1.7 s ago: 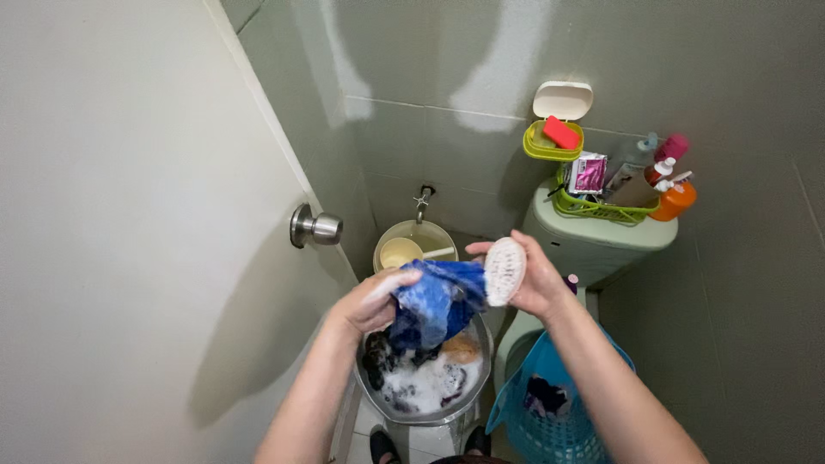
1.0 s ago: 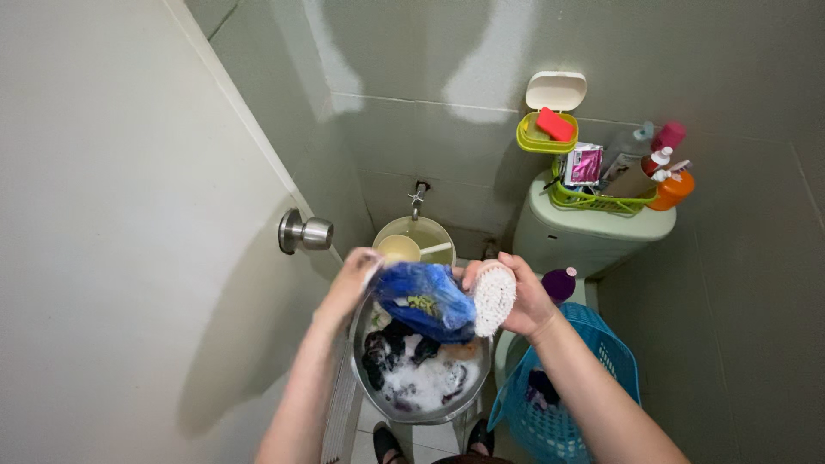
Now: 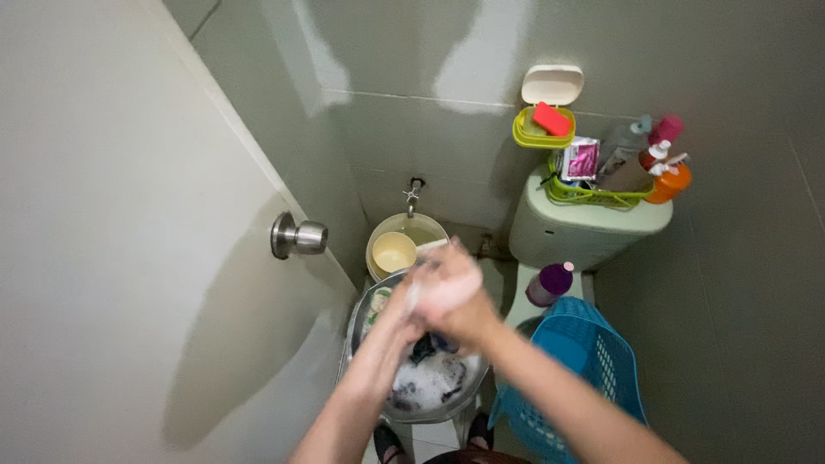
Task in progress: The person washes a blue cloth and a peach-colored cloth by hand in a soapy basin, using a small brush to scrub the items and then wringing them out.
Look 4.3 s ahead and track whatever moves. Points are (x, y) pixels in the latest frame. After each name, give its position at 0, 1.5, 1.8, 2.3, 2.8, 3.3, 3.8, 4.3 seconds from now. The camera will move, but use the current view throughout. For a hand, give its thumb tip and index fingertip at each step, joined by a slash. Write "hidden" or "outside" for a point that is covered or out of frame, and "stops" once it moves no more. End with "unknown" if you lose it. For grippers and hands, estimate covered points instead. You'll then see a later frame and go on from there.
blue cloth: (436, 342) (429, 327) (428, 309) (414, 295) (413, 340) (427, 325) (427, 325) hidden
small white scrub brush: (447, 293) (457, 294) (477, 287) (464, 327) (439, 295) (453, 274) (449, 274) (424, 315)
left hand: (432, 271)/(442, 275) (427, 276)/(440, 279) (424, 269)/(435, 275) (389, 258)/(406, 264) (413, 264)/(433, 270) (425, 271)/(442, 277) (424, 272)/(440, 277) (417, 270)/(441, 284)
right hand: (418, 315)/(415, 275) (430, 301)/(425, 272) (488, 261)/(466, 260) (467, 290)/(435, 291) (407, 322)/(406, 274) (420, 289)/(420, 258) (421, 294)/(414, 257) (407, 324)/(410, 269)

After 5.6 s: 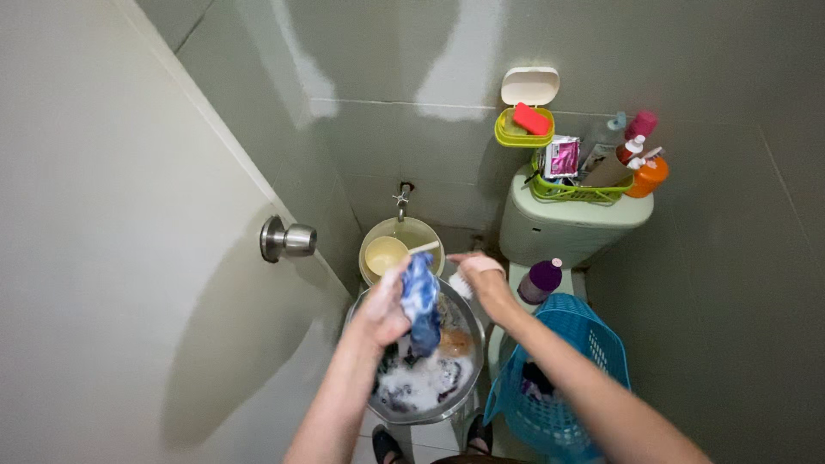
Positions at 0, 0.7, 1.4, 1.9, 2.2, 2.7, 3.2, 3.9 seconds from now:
blue cloth: (420, 300) (416, 300) (419, 332) (415, 342) (422, 339) (413, 343) (413, 363) (411, 325)
small white scrub brush: (469, 275) (450, 290) (434, 277) (430, 300) (460, 317) (459, 323) (457, 306) (454, 299)
left hand: (406, 260)/(423, 265) (382, 274)/(406, 277) (411, 281)/(429, 285) (416, 285)/(431, 291) (421, 308)/(433, 318) (428, 363)/(426, 346) (432, 394)/(435, 392) (368, 325)/(381, 331)
right hand: (463, 267)/(449, 259) (454, 249)/(413, 250) (413, 293)/(401, 260) (409, 320)/(403, 283) (454, 284)/(442, 306) (455, 310)/(465, 308) (441, 321)/(441, 310) (445, 307)/(435, 301)

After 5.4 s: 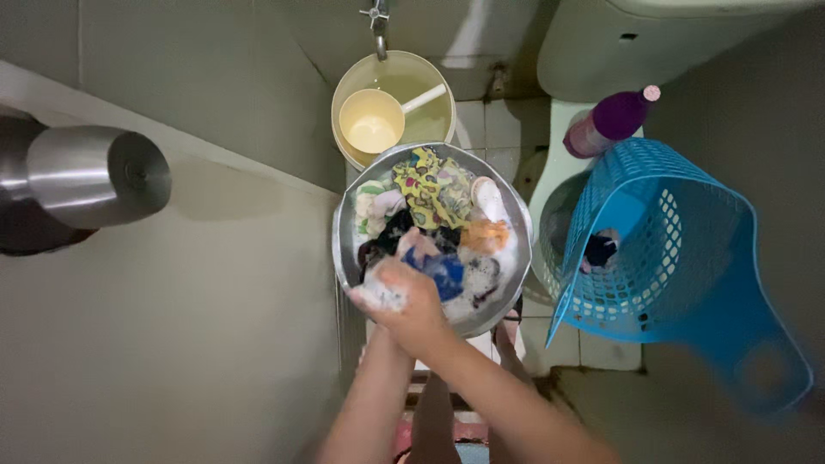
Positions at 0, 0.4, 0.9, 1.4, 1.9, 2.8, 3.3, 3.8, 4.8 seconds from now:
blue cloth: (434, 272) (446, 266) (425, 255) (441, 225) (442, 254) (445, 289) (437, 286) (439, 310) (451, 290)
left hand: (404, 253)/(418, 248) (408, 256)/(424, 245) (419, 251)/(423, 233) (380, 225)/(421, 221) (421, 242)/(433, 233) (410, 290)/(411, 288) (428, 314)/(429, 305) (419, 277)/(438, 281) (424, 287)/(431, 287)
right hand: (384, 292)/(390, 271) (393, 276)/(390, 265) (442, 243)/(418, 247) (451, 241)/(452, 205) (414, 233)/(420, 225) (482, 267)/(489, 268) (462, 285)/(466, 283) (432, 325)/(424, 311) (480, 236)/(479, 241)

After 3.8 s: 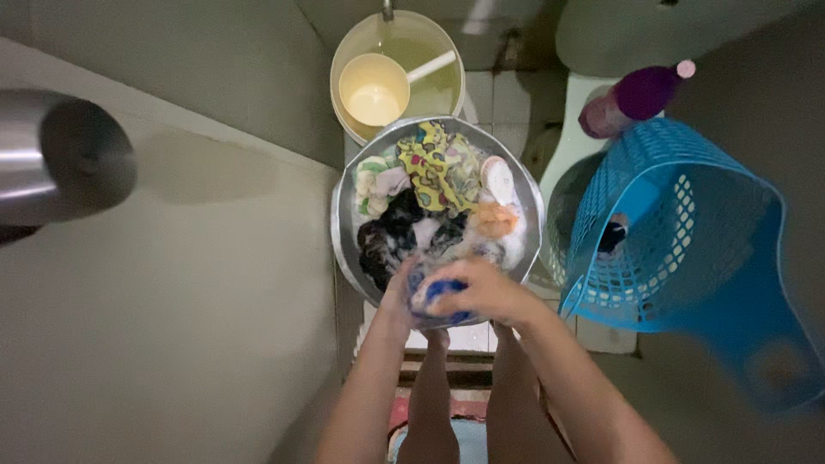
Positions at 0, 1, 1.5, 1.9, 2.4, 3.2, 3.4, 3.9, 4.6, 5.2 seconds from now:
blue cloth: (441, 295) (453, 272) (426, 261) (446, 269) (428, 253) (430, 237) (407, 247) (437, 251) (478, 256) (611, 218)
left hand: (421, 258)/(440, 263) (426, 269)/(432, 268) (429, 275)/(418, 274) (435, 273)/(433, 260) (411, 224)/(418, 219) (400, 207)/(420, 208) (404, 218)/(425, 219) (401, 223)/(419, 228) (442, 219)/(457, 232) (394, 291)/(382, 266)
right hand: (434, 314)/(425, 298) (488, 216)/(485, 221) (462, 262)/(464, 263) (484, 258)/(469, 248) (433, 228)/(418, 223) (419, 238)/(423, 213) (403, 250)/(403, 234) (398, 251)/(403, 243) (524, 242)/(513, 238) (504, 253)/(502, 246)

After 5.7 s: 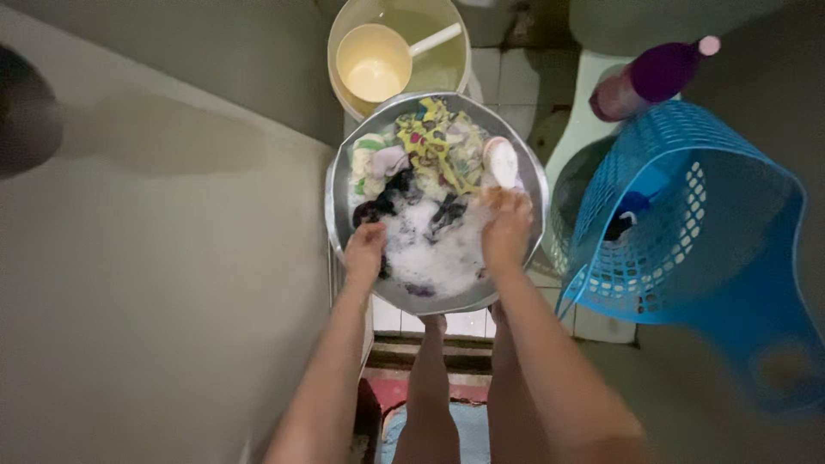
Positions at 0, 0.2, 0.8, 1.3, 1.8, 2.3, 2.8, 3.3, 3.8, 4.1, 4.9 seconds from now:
peach-colored cloth: (500, 201) (482, 207) (451, 266) (428, 245) (431, 237) (436, 250) (408, 242) (413, 229) (417, 242) (441, 241) (469, 288)
left hand: (382, 235)/(381, 229) (395, 235)/(404, 230) (415, 225)/(434, 224) (413, 234)/(432, 219) (423, 229)/(437, 224) (376, 235)/(367, 245) (381, 236)/(376, 234) (402, 220)/(411, 210) (403, 212)/(416, 205) (366, 224)/(392, 215) (340, 205)/(315, 212)
right hand: (501, 214)/(501, 199) (494, 224)/(496, 214) (471, 278)/(460, 270) (415, 261)/(413, 246) (425, 242)/(426, 224) (515, 212)/(511, 216) (442, 260)/(452, 250) (372, 258)/(375, 254) (416, 234)/(412, 231) (500, 174)/(498, 173) (730, 163)/(737, 167)

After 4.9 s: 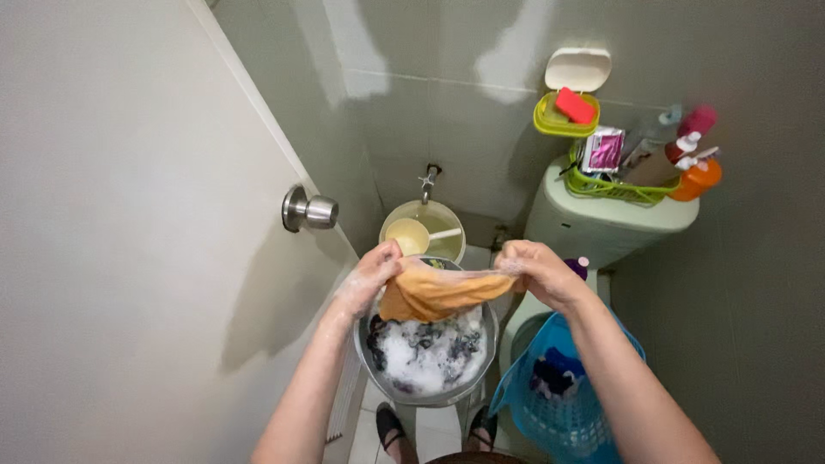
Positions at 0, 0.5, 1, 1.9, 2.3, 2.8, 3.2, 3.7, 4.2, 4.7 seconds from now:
peach-colored cloth: (438, 291) (437, 305) (440, 278) (443, 293) (444, 300) (445, 291) (457, 311) (464, 307) (432, 272) (454, 295)
left hand: (402, 265)/(393, 267) (423, 276)/(424, 282) (390, 246)/(412, 242) (434, 275)/(446, 277) (431, 267)/(449, 254) (420, 293)/(427, 250) (449, 298)/(454, 281) (406, 304)/(402, 305) (429, 267)/(442, 265) (428, 284)/(431, 290)
right hand: (499, 263)/(509, 269) (478, 291)/(474, 284) (490, 259)/(492, 260) (420, 271)/(420, 272) (474, 263)/(475, 265) (439, 277)/(442, 264) (472, 268)/(466, 260) (497, 308)/(498, 302) (435, 268)/(424, 275) (422, 275)/(424, 273)

